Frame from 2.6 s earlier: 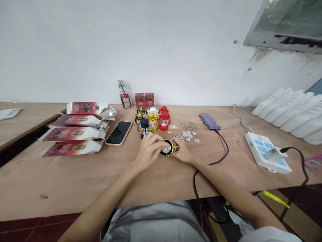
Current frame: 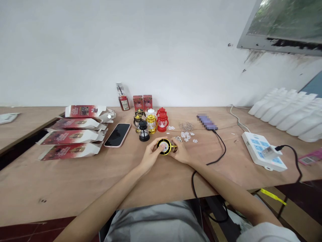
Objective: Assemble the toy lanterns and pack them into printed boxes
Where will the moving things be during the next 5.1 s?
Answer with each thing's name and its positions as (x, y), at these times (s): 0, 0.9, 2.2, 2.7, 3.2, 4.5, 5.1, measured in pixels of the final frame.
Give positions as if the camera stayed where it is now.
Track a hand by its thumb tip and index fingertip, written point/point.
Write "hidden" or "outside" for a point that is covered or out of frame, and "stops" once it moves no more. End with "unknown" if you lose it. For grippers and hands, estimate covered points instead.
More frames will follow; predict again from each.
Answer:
gold toy lantern: (167, 147) (167, 144) (166, 147) (166, 147) (166, 147) (153, 139) (155, 140)
left hand: (167, 144)/(167, 139) (162, 141)/(160, 138) (163, 145)/(163, 142) (164, 146)/(163, 139) (165, 149)/(165, 139) (160, 143)/(154, 131) (160, 145)/(157, 133)
right hand: (165, 153)/(168, 146) (162, 153)/(168, 145) (163, 155)/(168, 146) (162, 156)/(168, 146) (163, 155)/(169, 146) (168, 134)/(165, 133) (166, 134)/(161, 132)

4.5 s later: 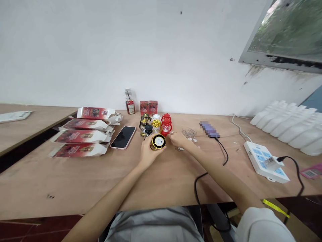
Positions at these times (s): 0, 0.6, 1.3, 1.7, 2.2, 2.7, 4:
gold toy lantern: (158, 143) (160, 143) (164, 149) stops
left hand: (165, 146)/(159, 135) (165, 148)/(162, 137) (169, 153)/(168, 142) (169, 153)/(168, 142) (169, 153)/(170, 143) (168, 152)/(169, 143) (165, 153)/(174, 146)
right hand: (172, 139)/(169, 138) (170, 139)/(166, 136) (170, 154)/(168, 155) (170, 154)/(168, 155) (169, 154)/(167, 153) (169, 153)/(166, 153) (172, 146)/(175, 143)

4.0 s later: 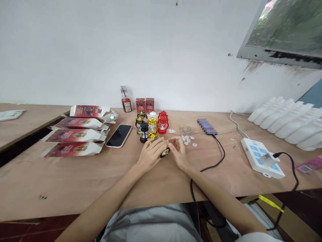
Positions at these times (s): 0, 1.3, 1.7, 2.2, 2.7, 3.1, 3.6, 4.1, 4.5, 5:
gold toy lantern: (160, 147) (163, 145) (165, 142) stops
red printed cardboard box: (72, 149) (68, 153) (113, 165) (135, 153) (134, 153) (136, 151) (136, 151) (135, 149) (138, 151) (142, 147)
left hand: (161, 151)/(170, 144) (85, 162)/(93, 157) (116, 167)/(122, 166) (152, 151)/(155, 154) (153, 151)/(157, 153) (157, 164)/(159, 154) (153, 162)/(159, 154) (149, 156)/(158, 150) (156, 164)/(160, 149) (153, 158)/(159, 148)
right hand: (168, 144)/(171, 141) (167, 152)/(176, 139) (152, 178)/(158, 158) (156, 166)/(153, 154) (152, 169)/(149, 156) (154, 158)/(154, 155) (157, 159)/(156, 154) (154, 157)/(150, 157) (161, 149)/(157, 157) (159, 151)/(158, 150)

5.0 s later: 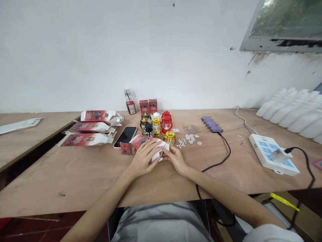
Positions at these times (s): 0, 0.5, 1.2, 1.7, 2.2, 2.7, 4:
red printed cardboard box: (147, 147) (147, 147) (148, 148) (147, 149) (146, 149) (146, 151) (147, 155)
left hand: (158, 157)/(164, 148) (159, 159)/(165, 149) (161, 160)/(163, 154) (162, 161)/(165, 150) (157, 155)/(160, 151) (158, 158)/(159, 149) (159, 163)/(162, 154)
right hand: (163, 150)/(163, 149) (161, 156)/(165, 151) (159, 160)/(163, 149) (161, 160)/(163, 148) (160, 154)/(161, 151) (164, 150)/(163, 154) (161, 160)/(166, 156)

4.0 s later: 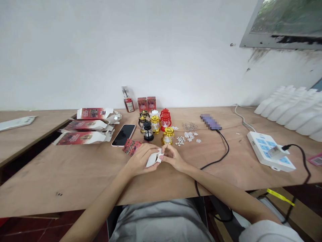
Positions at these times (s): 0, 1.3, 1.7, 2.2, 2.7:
red printed cardboard box: (146, 153) (145, 154) (150, 154) (149, 145) (150, 142)
left hand: (157, 161)/(160, 152) (163, 168)/(161, 155) (159, 179)/(159, 162) (153, 150)/(143, 131) (154, 151)/(140, 129)
right hand: (160, 158)/(164, 154) (156, 161)/(162, 150) (158, 170)/(154, 148) (156, 171)/(150, 167) (180, 136)/(179, 128)

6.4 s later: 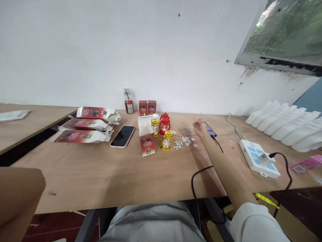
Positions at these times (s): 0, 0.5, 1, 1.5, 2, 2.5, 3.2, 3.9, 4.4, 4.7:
gold toy lantern: (167, 141) (167, 141) (167, 141) (167, 141) (167, 141) (167, 139) (154, 145) (151, 148) (152, 150) (152, 150)
thin wire lantern handle: (199, 119) (194, 120) (191, 124) (197, 128) (199, 130) (184, 139) (165, 155) (166, 152) stops
right hand: (195, 119)/(198, 121) (192, 122)/(194, 122) (193, 121)/(195, 122) (199, 125)/(201, 126) (206, 125)/(206, 128) (185, 133)/(186, 139) (163, 164)/(162, 148) (154, 178)/(153, 161) (163, 157)/(163, 145) (163, 159)/(163, 145)

